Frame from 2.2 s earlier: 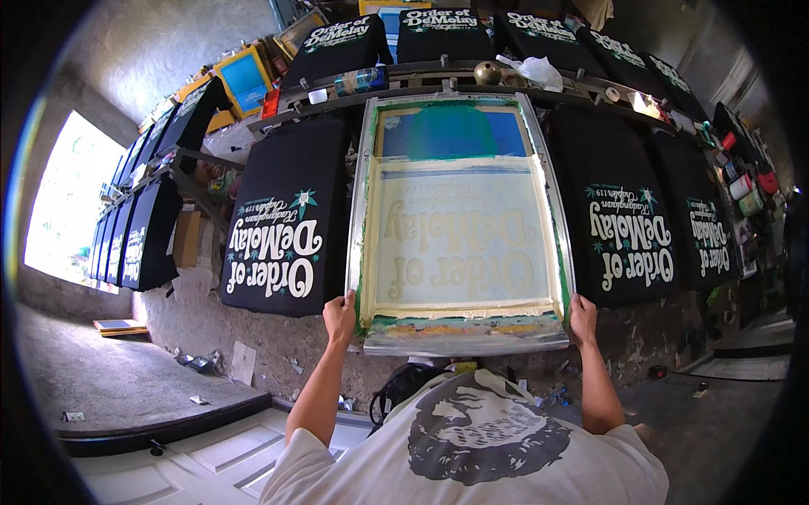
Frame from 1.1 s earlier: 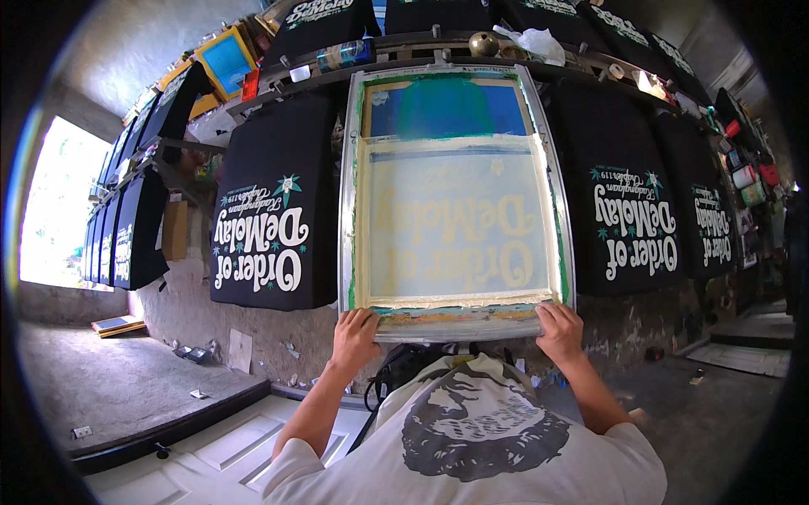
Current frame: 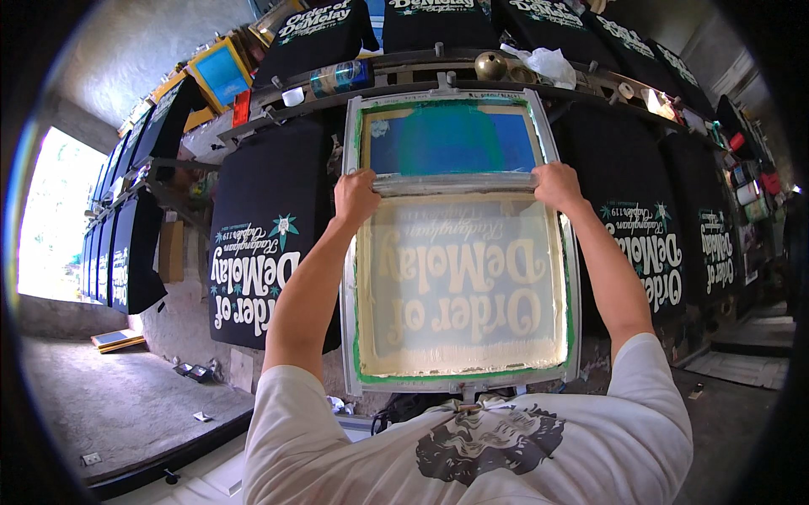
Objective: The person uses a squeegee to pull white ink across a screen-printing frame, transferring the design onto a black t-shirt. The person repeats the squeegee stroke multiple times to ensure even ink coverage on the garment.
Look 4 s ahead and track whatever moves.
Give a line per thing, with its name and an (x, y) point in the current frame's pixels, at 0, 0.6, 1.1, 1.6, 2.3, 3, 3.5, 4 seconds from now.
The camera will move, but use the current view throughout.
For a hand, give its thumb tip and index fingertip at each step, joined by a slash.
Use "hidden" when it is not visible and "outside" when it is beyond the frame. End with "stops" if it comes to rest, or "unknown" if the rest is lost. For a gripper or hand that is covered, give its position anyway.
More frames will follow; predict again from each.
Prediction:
metal-handled squeegee: (455, 184) (463, 318) (460, 279) (448, 208) (459, 326) (469, 244) (472, 362) (454, 193)
left hand: (368, 190)/(372, 181) (380, 327)/(375, 321) (368, 284)/(368, 278) (364, 223)/(362, 216) (369, 332)/(367, 325) (384, 249)/(383, 240) (385, 364)/(386, 358) (369, 200)/(370, 193)
right hand: (541, 185)/(536, 180) (550, 314)/(546, 305) (555, 277)/(548, 270) (534, 205)/(527, 198) (554, 320)/(550, 317) (554, 246)/(548, 236) (559, 354)/(555, 347) (541, 197)/(534, 190)

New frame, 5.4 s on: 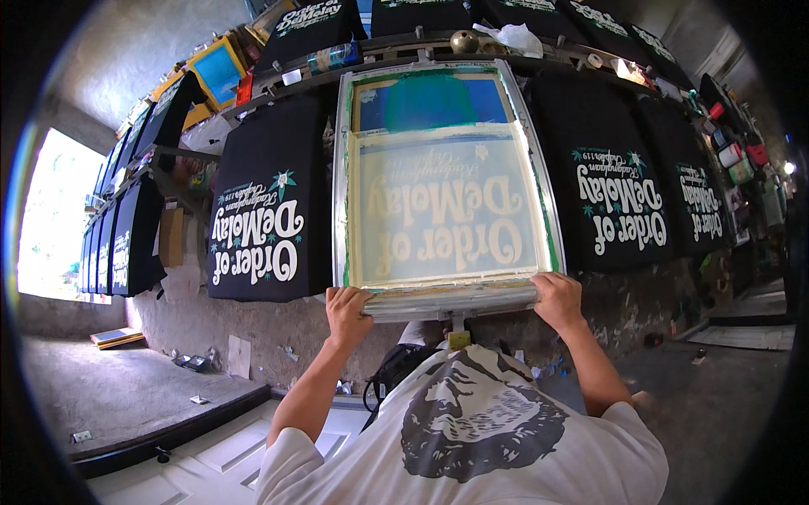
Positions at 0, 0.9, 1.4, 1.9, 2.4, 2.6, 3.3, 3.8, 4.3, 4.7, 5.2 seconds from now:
aluminum screen-printing frame: (442, 183) (439, 189) (440, 186) (461, 165) (558, 157) (589, 170) (601, 187) (598, 183) stops
metal-handled squeegee: (451, 300) (455, 313) (458, 315) (473, 314) (583, 287) (618, 290) (630, 291) (627, 287) (625, 288) (643, 283) (633, 248)
left hand: (364, 311)/(368, 296) (335, 275)/(340, 296) (332, 273)/(336, 296) (337, 260)/(343, 284) (461, 239)/(464, 264) (515, 253)/(516, 279) (544, 261)/(540, 282) (540, 258)/(533, 282) (542, 257)/(533, 275) (585, 311)/(591, 285) (581, 261)/(588, 246)
right hand: (542, 291)/(535, 280) (562, 264)/(562, 261) (569, 262)/(567, 259) (591, 257)/(591, 254) (659, 246)/(655, 245) (677, 249)/(673, 249) (679, 254)/(675, 254) (678, 248)/(673, 247) (674, 248)/(672, 245) (680, 282)/(680, 266) (670, 244)/(669, 234)

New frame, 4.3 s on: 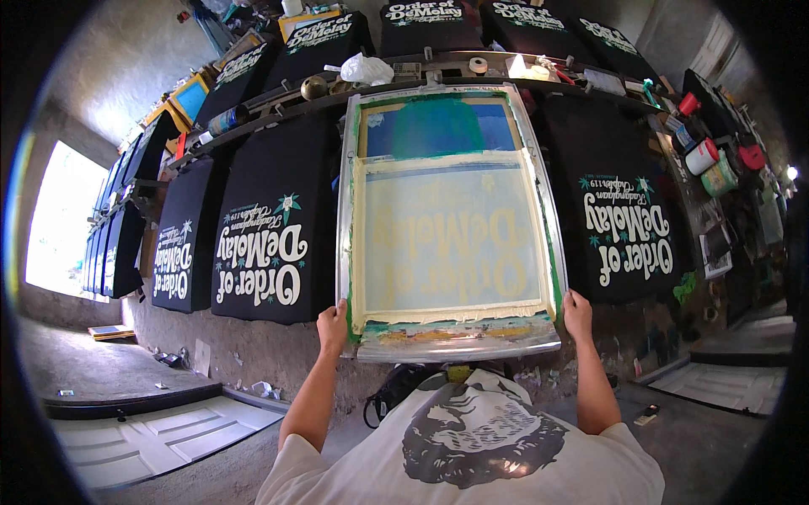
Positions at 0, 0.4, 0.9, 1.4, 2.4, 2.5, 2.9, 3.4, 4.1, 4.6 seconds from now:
metal-handled squeegee: (458, 343) (448, 346) (449, 300) (438, 179) (450, 321) (447, 329) (441, 189) (442, 183) (447, 272) (439, 167)
left hand: (343, 301)/(340, 318) (354, 363)/(361, 338) (372, 311)/(372, 296) (363, 190)/(367, 180) (367, 332)/(367, 319) (365, 336)/(366, 323) (359, 200)/(359, 192) (366, 194)/(366, 186) (361, 285)/(359, 278) (366, 177)/(366, 168)
right hand: (568, 294)/(569, 289) (540, 347)/(536, 327) (533, 293)/(529, 280) (516, 178)/(510, 171) (535, 311)/(531, 303) (533, 317)/(530, 309) (524, 190)/(521, 185) (523, 183)/(519, 179) (536, 269)/(530, 263) (517, 167)/(512, 160)

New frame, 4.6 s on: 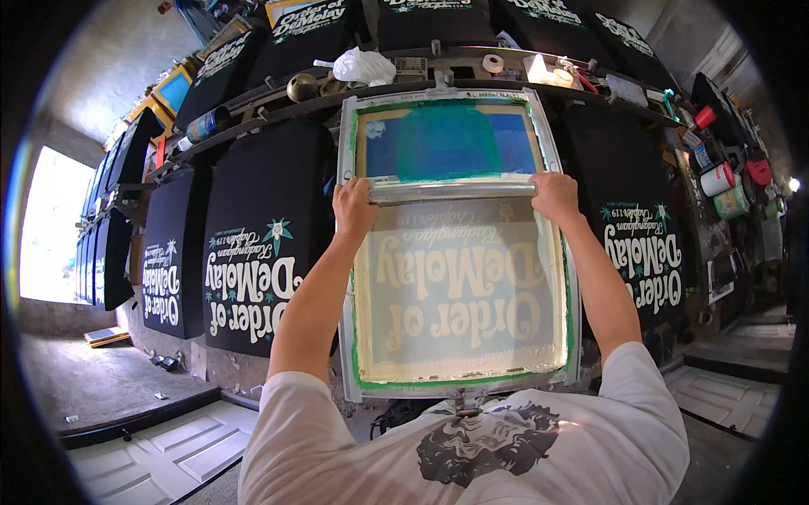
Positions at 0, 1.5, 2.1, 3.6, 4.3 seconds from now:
aluminum screen-printing frame: (456, 235) (456, 235) (456, 237) (603, 227) (613, 233)
metal-handled squeegee: (453, 191) (461, 389) (464, 372) (621, 360) (635, 351)
left hand: (368, 199)/(368, 190) (365, 396)/(373, 383) (343, 328)/(344, 344) (530, 330)/(524, 341) (559, 327)/(548, 344)
right hand: (539, 193)/(534, 185) (550, 383)/(545, 368) (576, 323)/(574, 318) (685, 310)/(681, 305) (688, 304)/(684, 302)

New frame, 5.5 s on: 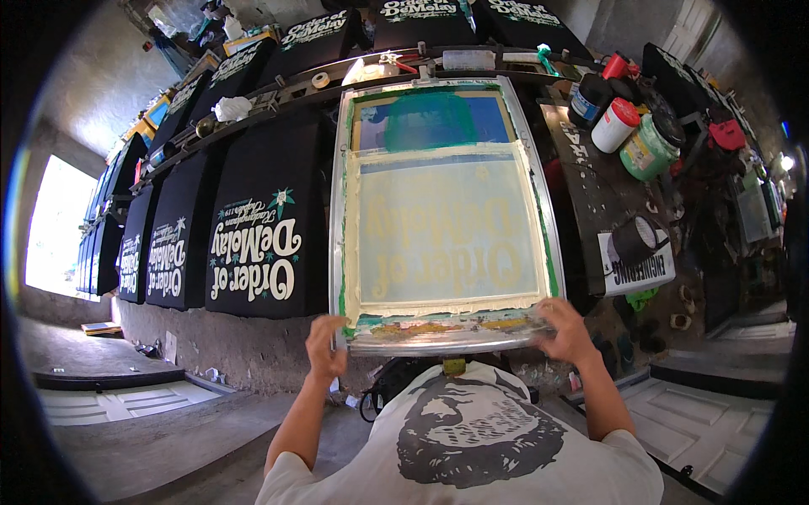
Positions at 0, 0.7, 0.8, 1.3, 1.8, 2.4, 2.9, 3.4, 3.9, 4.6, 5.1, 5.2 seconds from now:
metal-handled squeegee: (446, 338) (442, 253) (439, 226) (432, 201) (449, 204) (444, 204) (442, 204) (430, 201) (429, 202) (433, 199) (428, 164) (429, 160)
left hand: (340, 344)/(342, 320) (363, 268)/(366, 252) (364, 238)/(367, 222) (360, 199)/(372, 187) (454, 177)/(481, 177) (457, 175)/(478, 175) (444, 157)/(443, 148) (344, 189)/(352, 197) (318, 199)/(313, 204) (355, 216)/(361, 198) (354, 175)/(359, 167) (351, 173)/(355, 165)
right hand: (538, 335)/(539, 311) (523, 253)/(519, 241) (519, 225)/(516, 215) (515, 202)/(510, 191) (514, 204)/(508, 191) (511, 205)/(507, 191) (511, 204)/(507, 192) (514, 200)/(507, 189) (514, 203)/(508, 191) (515, 203)/(509, 191) (507, 164)/(501, 158) (512, 160)/(507, 155)

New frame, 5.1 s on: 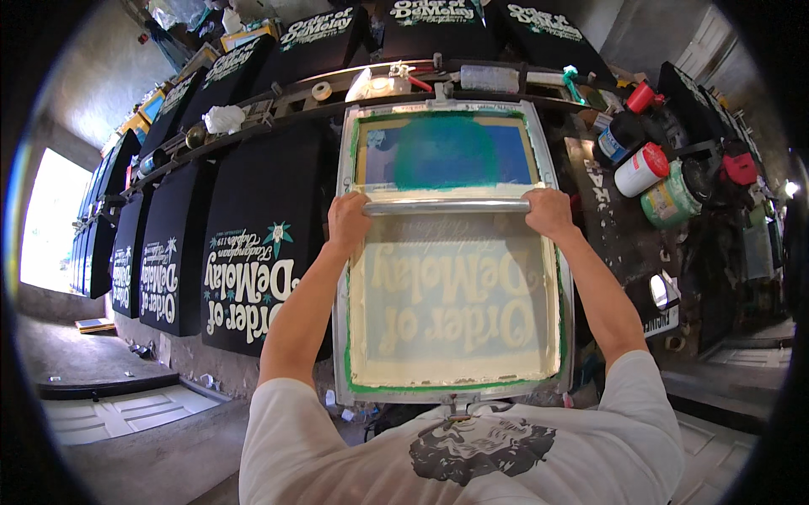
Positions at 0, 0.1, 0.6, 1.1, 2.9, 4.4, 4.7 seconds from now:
metal-handled squeegee: (446, 206) (448, 202) (450, 214) (454, 381) (460, 216) (453, 202) (454, 210)
left hand: (362, 213)/(368, 204) (359, 210)/(364, 202) (366, 221)/(367, 213) (369, 383)/(369, 375) (371, 227)/(376, 219) (365, 212)/(369, 203) (369, 213)/(373, 207)
right hand: (533, 211)/(527, 203) (540, 208)/(534, 201) (538, 219)/(533, 213) (540, 370)/(538, 362) (545, 215)/(538, 206) (542, 209)/(533, 200) (540, 217)/(532, 207)

